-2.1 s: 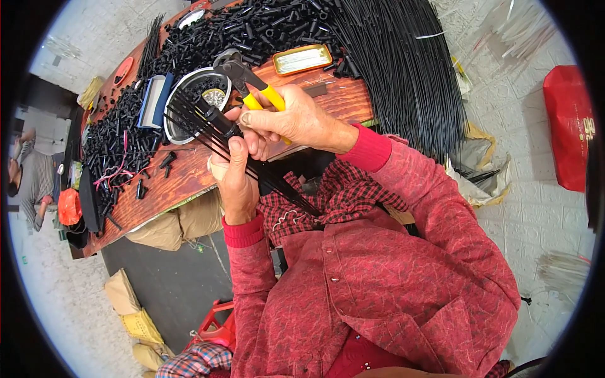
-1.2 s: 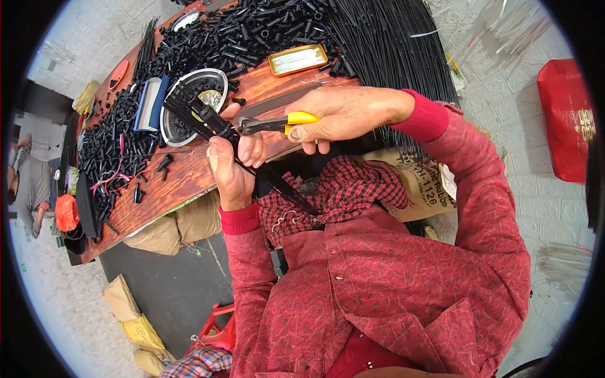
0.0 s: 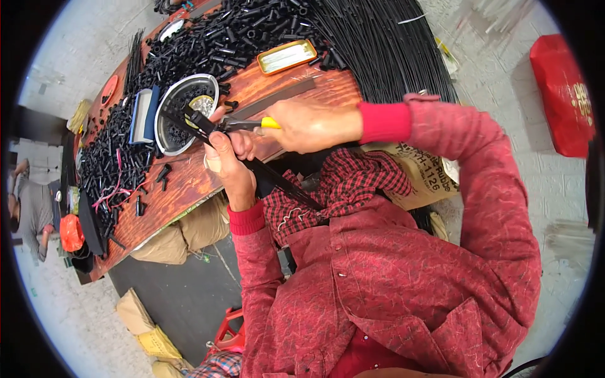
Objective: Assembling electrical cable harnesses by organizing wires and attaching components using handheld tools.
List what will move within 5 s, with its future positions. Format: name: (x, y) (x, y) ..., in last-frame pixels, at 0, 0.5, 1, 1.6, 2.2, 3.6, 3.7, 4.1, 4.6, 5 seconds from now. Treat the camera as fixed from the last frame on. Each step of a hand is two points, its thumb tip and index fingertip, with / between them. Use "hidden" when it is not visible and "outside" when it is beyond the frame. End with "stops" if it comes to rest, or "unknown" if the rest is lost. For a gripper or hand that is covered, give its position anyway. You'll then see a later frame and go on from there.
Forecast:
yellow-handled cutting pliers: (268, 125) (262, 109) (264, 112) (290, 121) (297, 131) (292, 106) (295, 106) (311, 110) stops
wired bundle of black ribs: (243, 159) (237, 165) (242, 165) (244, 169) (247, 174) (242, 172) (238, 180) (213, 227) (206, 243) (306, 206)
left hand: (213, 137)/(223, 111) (198, 145)/(216, 113) (209, 145)/(231, 117) (204, 155)/(237, 130) (215, 163)/(243, 138) (201, 155)/(223, 131) (199, 162)/(220, 142) (112, 259)/(127, 227) (110, 246)/(129, 232) (184, 233)/(194, 227)
right hand: (270, 134)/(284, 133) (270, 122)/(281, 114) (279, 120)/(282, 105) (277, 135)/(302, 140) (285, 140)/(311, 147) (285, 128)/(303, 123) (293, 118)/(305, 107) (310, 168)/(305, 163) (330, 196)/(333, 189) (337, 216)/(313, 183)

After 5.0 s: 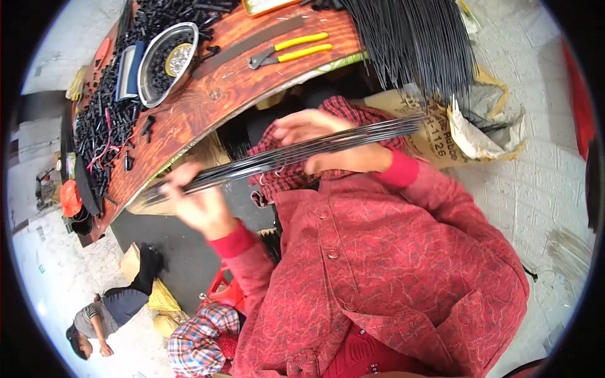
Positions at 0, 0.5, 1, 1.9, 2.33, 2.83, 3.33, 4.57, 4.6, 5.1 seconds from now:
wired bundle of black ribs: (282, 157) (361, 73) (291, 80) (236, 95) (233, 92) (241, 77) (245, 77) (237, 76) (236, 76) (224, 66)
left hand: (158, 187)/(167, 181) (312, 131)/(324, 123) (283, 146)/(297, 151) (179, 61)/(153, 30) (191, 52)/(149, 17) (212, 45)/(180, 12) (180, 41)/(184, 15) (230, 42)/(211, 35) (229, 44)/(211, 36) (151, 71)/(152, 65)
right hand: (312, 171)/(288, 130) (306, 64)/(333, 106) (258, 77)/(280, 97) (203, 70)/(194, 37) (201, 70)/(167, 25) (200, 0)/(197, 24) outside/(203, 18) (239, 18)/(230, 32) (236, 19)/(229, 33) (222, 14)/(230, 31)

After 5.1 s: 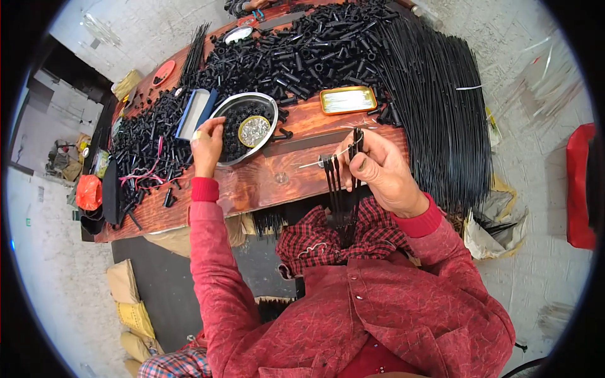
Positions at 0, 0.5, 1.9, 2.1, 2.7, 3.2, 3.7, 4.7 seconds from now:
wired bundle of black ribs: (343, 194) (341, 191) (319, 212) (318, 211) (319, 212) (317, 212) (321, 209) (321, 207)
black plastic notched cap: hidden hidden (262, 151) (267, 154) (267, 157) (268, 162) (275, 156) (274, 151)
left hand: (222, 127)/(224, 121) (234, 120)/(231, 115) (246, 144)/(255, 135) (253, 145)/(259, 141) (256, 145)/(265, 145) (257, 146)/(266, 150) (262, 165)/(268, 144) (276, 174)/(270, 138)
right hand: (360, 161)/(344, 159) (354, 159)/(339, 157) (289, 171)/(291, 176) (286, 176)/(289, 177) (286, 178)/(288, 181) (287, 180)/(283, 180) (296, 170)/(280, 173) (293, 166)/(284, 168)

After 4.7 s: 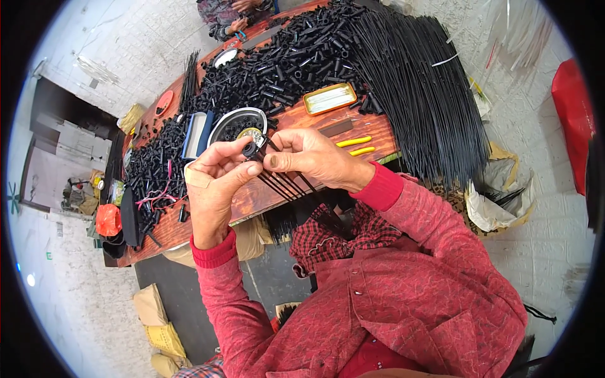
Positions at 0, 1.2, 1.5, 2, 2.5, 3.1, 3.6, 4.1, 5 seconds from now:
black plastic notched cap: (251, 150) (255, 155) (252, 165) (256, 159) (253, 156) (246, 142) (236, 144) stops
left hand: (256, 168)/(247, 141) (259, 176)/(249, 148) (256, 182)/(245, 158) (258, 177)/(248, 155) (254, 171)/(248, 149) (243, 155)/(240, 133) (238, 152)/(233, 132) stops
right hand: (267, 159)/(264, 163) (273, 163)/(271, 165) (271, 168)/(270, 171) (275, 164)/(274, 169) (273, 166)/(272, 170) (253, 157)/(260, 156) (257, 163)/(262, 158) stops

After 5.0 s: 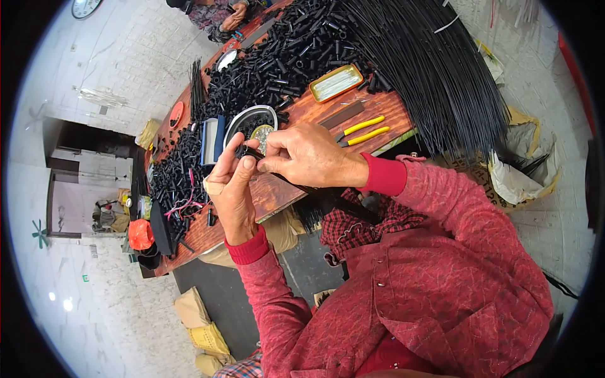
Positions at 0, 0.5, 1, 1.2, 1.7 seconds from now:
left hand: (249, 158)/(238, 135) (250, 162)/(239, 137) (247, 167)/(241, 141) (246, 168)/(239, 140) (246, 177)/(240, 144)
right hand: (266, 166)/(282, 160) (268, 174)/(288, 167) (288, 183)/(307, 175) (292, 180)/(305, 173) (316, 193)/(320, 181)

